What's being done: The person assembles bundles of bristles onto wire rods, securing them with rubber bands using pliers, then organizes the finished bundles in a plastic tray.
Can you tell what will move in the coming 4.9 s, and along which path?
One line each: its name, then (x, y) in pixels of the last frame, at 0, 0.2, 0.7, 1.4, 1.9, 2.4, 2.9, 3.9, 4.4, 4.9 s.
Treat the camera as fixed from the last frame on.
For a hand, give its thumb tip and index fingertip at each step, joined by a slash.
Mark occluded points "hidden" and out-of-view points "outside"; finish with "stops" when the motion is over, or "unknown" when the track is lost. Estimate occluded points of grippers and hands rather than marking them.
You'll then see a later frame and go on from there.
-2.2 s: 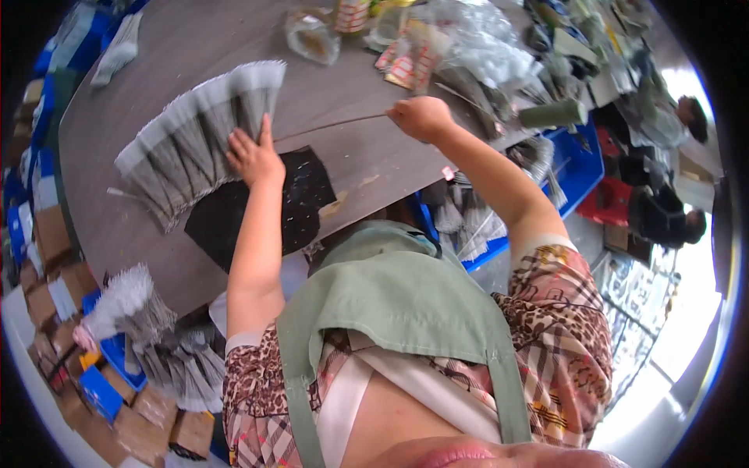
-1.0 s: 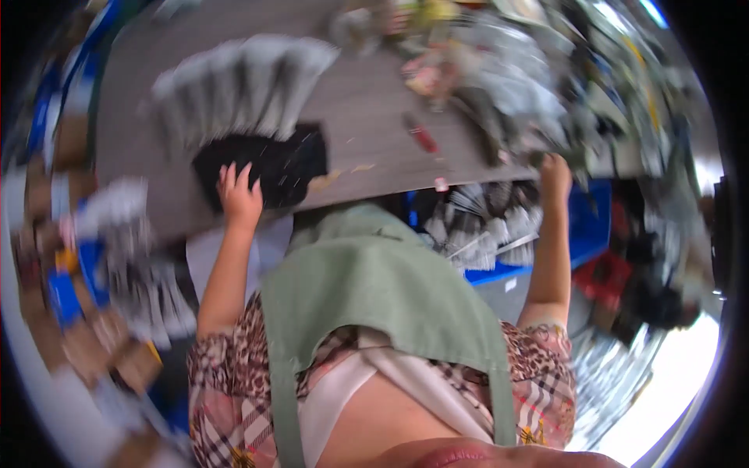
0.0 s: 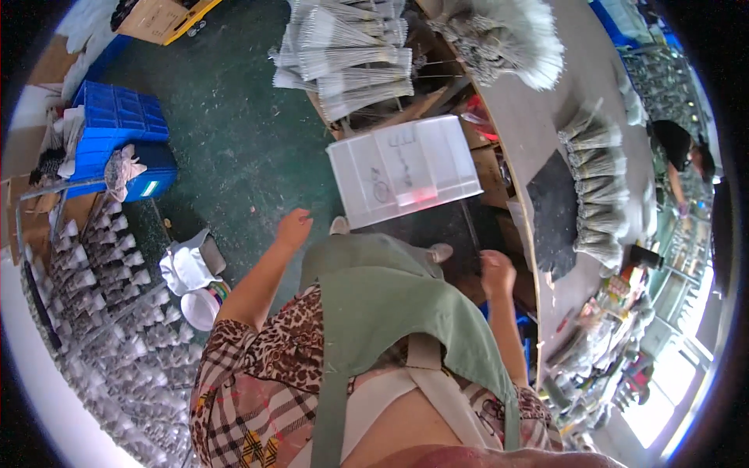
row of banded wire brush bundles: (349, 49) (349, 49) (349, 49) (349, 49) (369, 22) (368, 31) (364, 28) (282, 20) (257, 56) (337, 51)
left hand: (310, 220)/(307, 212) (302, 222)/(298, 216) (236, 247)/(231, 246) (210, 75)/(213, 75) outside outside outside outside outside outside
right hand: (490, 257)/(486, 255) (448, 277)/(445, 276) (470, 160)/(465, 160) (429, 99)/(435, 108) (413, 87)/(397, 107) (403, 95)/(395, 116) (403, 95)/(390, 118) (289, 50)/(313, 52) (273, 65)/(297, 67) (384, 83)/(388, 92)

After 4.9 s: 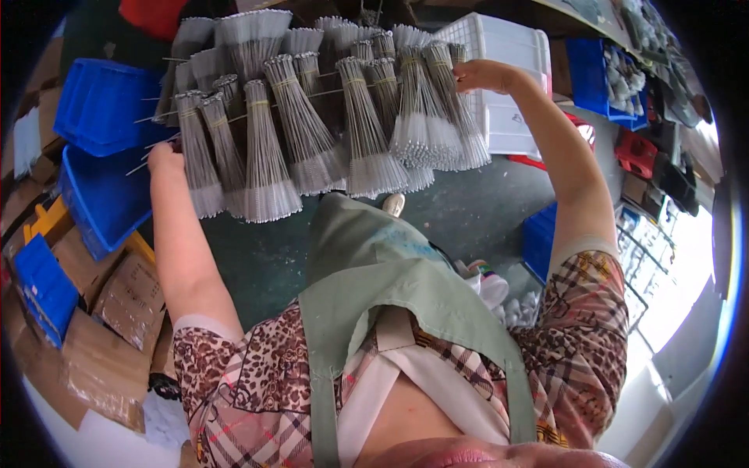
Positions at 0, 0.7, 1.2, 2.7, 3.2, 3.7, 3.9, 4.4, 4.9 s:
row of banded wire brush bundles: (322, 126) (327, 135) (320, 166) (519, 252) (582, 198) (617, 162) (619, 130) hidden outside
left hand: (165, 143)/(169, 141) (172, 138)/(174, 133) (149, 182)/(151, 180) (517, 194)/(526, 208) (595, 123)/(599, 136) (616, 93)/(622, 104) (592, 44)/(598, 54) unknown
right hand: (453, 91)/(454, 88) (476, 95)/(473, 71) (484, 121)/(483, 107) (535, 303)/(538, 296) (579, 261)/(580, 257) (630, 214)/(630, 209) (637, 182)/(638, 176) (664, 59)/(666, 54) (588, 17)/(592, 5)

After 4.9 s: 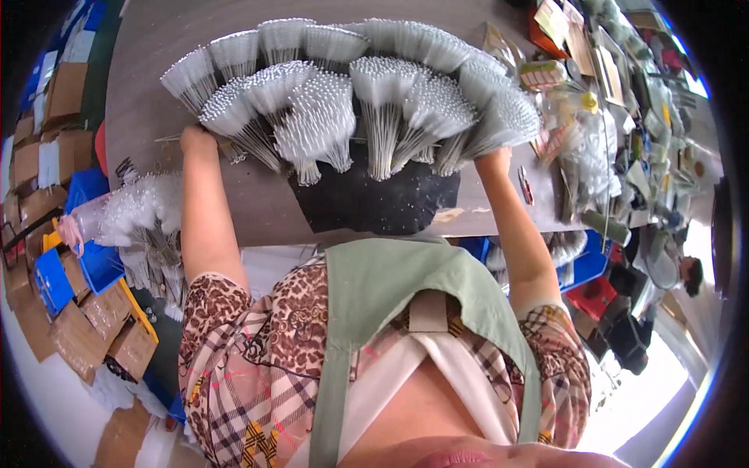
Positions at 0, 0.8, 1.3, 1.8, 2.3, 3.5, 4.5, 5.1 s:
row of banded wire brush bundles: (363, 115) (517, 175) (576, 215) (541, 182) (544, 167) (518, 170) (467, 287) (467, 287)
long thin metal rod: hidden (409, 147) (551, 200) (625, 203) (623, 191) (623, 191) hidden hidden
long thin metal rod: hidden hidden (468, 123) (468, 123) (468, 123) (502, 145) hidden hidden
left hand: (196, 105)/(202, 104) (492, 180)/(518, 173) (449, 173)/(467, 144) (446, 149)/(440, 135) (449, 154)/(444, 136) (434, 154)/(432, 138) (471, 221)/(469, 214) (421, 291)/(416, 285)
right hand: (472, 134)/(486, 112) (465, 161)/(468, 151) (636, 256)/(636, 254) (609, 257)/(606, 261) (537, 159)/(536, 149) (563, 166)/(560, 171) (619, 206)/(619, 203) (574, 112)/(573, 106)

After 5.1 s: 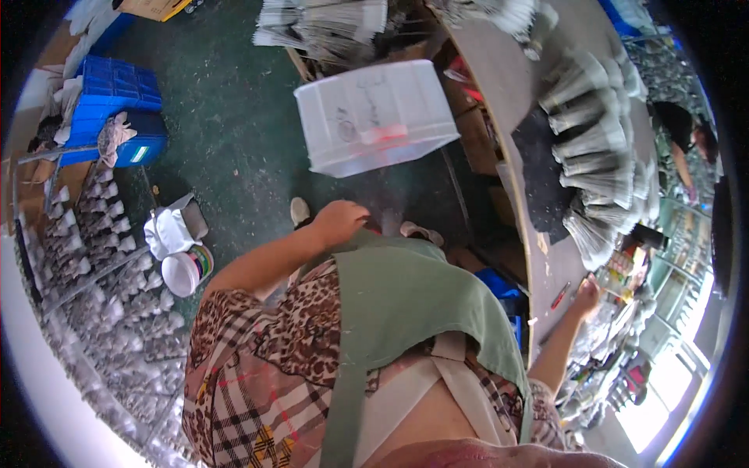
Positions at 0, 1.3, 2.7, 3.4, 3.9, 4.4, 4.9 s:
row of banded wire brush bundles: (328, 21) outside outside (425, 7) outside outside (437, 7)
long thin metal rod: hidden (417, 6) (420, 1) (417, 7) outside outside outside
left hand: (368, 224)/(370, 216) (236, 159)/(234, 162) outside outside outside unknown
right hand: (592, 292)/(593, 289) (413, 10)/(428, 20) (425, 39)/(432, 45) (415, 67)/(422, 73) (472, 72)/(483, 78) (509, 37)/(515, 48) (438, 65)/(443, 67)

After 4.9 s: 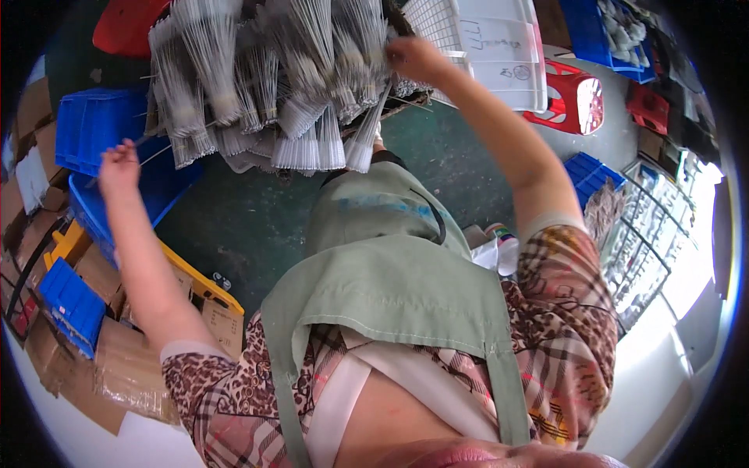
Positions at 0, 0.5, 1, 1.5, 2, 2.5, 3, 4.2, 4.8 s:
row of banded wire brush bundles: (275, 64) (279, 80) (288, 81) (309, 76) (307, 63) (312, 73) (337, 74) (492, 230) (547, 234)
long thin metal rod: (252, 108) (284, 102) (291, 107) (330, 99) (293, 95) (297, 98) (307, 59) (487, 238) (534, 239)
left hand: (100, 156)/(108, 153) (144, 155)/(147, 156) (149, 150)/(158, 151) (184, 130)/(185, 138) (192, 122)/(174, 155) (185, 122)/(188, 126) (111, 136)/(118, 126) (318, 197)/(316, 173) (465, 152)/(462, 134)
right hand: (394, 60)/(390, 52) (425, 81)/(417, 62) (440, 97)/(431, 81) (449, 97)/(445, 77) (449, 98)/(447, 80) (439, 95)/(441, 76) (490, 87)/(493, 72) (540, 277)/(542, 265) (553, 288)/(556, 277)

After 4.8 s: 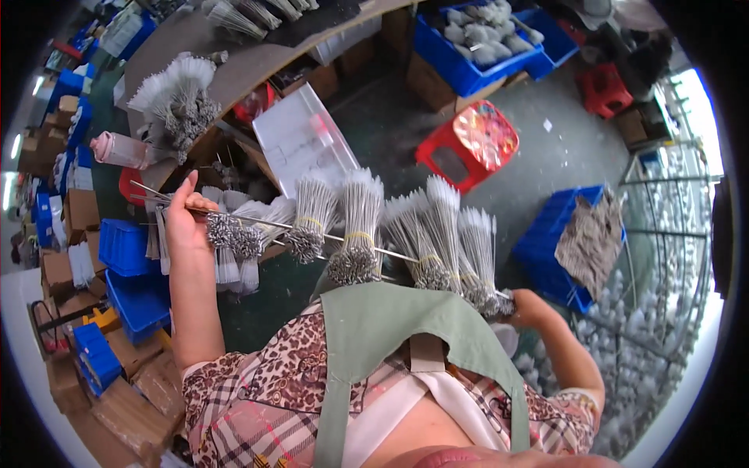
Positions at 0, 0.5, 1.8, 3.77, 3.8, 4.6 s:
row of banded wire brush bundles: (357, 232) (351, 210) (216, 63) (251, 111) (254, 107) (259, 101)
long thin metal rod: (334, 238) (328, 215) hidden (472, 55) (483, 54) outside
left hand: (186, 178)/(193, 173) (175, 191)/(180, 181) (123, 214)/(125, 213) (320, 131)/(331, 108) (319, 131)/(331, 109) (332, 117)/(335, 97)
right hand: (499, 323)/(502, 309) (520, 280)/(523, 262) outside (546, 37)/(546, 39) (578, 37)/(577, 39) (549, 4)/(556, 9)

